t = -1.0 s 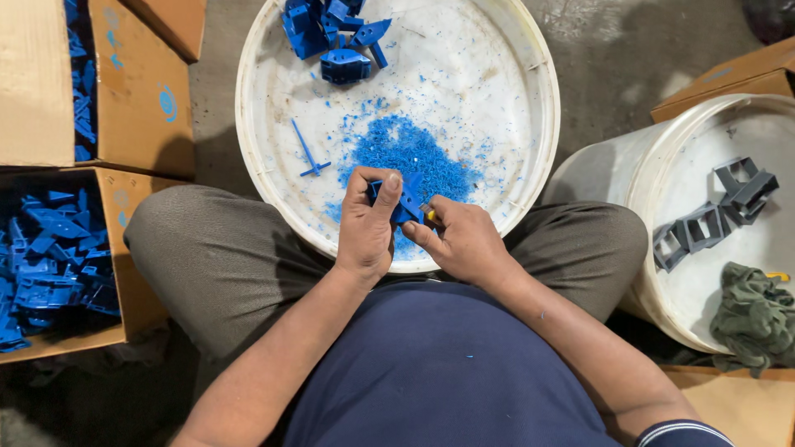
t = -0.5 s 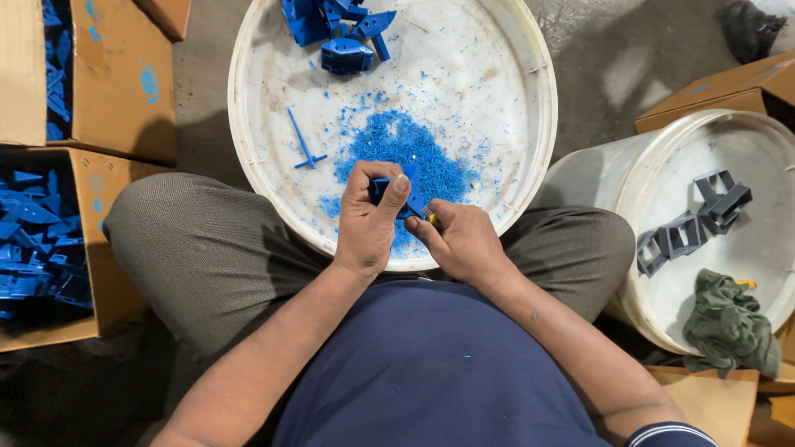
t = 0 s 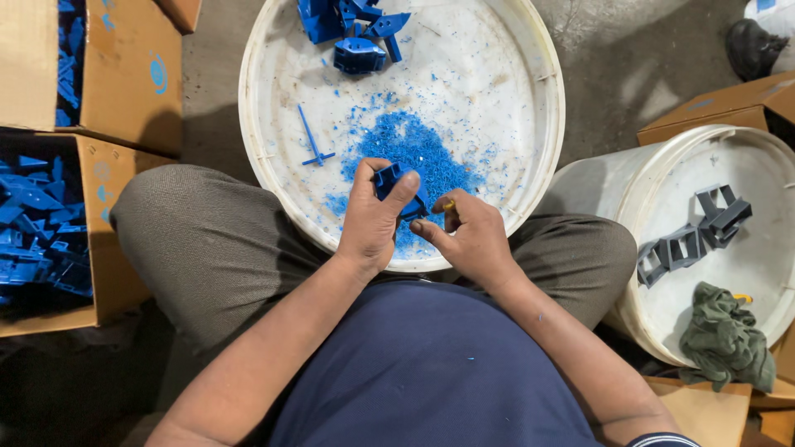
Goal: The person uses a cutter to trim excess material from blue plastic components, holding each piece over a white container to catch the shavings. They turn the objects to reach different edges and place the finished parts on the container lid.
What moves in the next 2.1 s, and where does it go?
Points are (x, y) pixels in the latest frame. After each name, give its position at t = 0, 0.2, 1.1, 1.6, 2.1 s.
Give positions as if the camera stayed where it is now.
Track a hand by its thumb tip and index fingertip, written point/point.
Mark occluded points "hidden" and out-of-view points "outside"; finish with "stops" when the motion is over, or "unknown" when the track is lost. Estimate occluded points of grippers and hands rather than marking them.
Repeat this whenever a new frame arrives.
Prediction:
yellow-handled cutter: (448, 207) (443, 207) (447, 206) (439, 209) (433, 214)
left hand: (406, 175)/(394, 171) (405, 172)/(395, 175) (407, 170)/(392, 183) (409, 172)/(396, 183) (419, 174)/(397, 187)

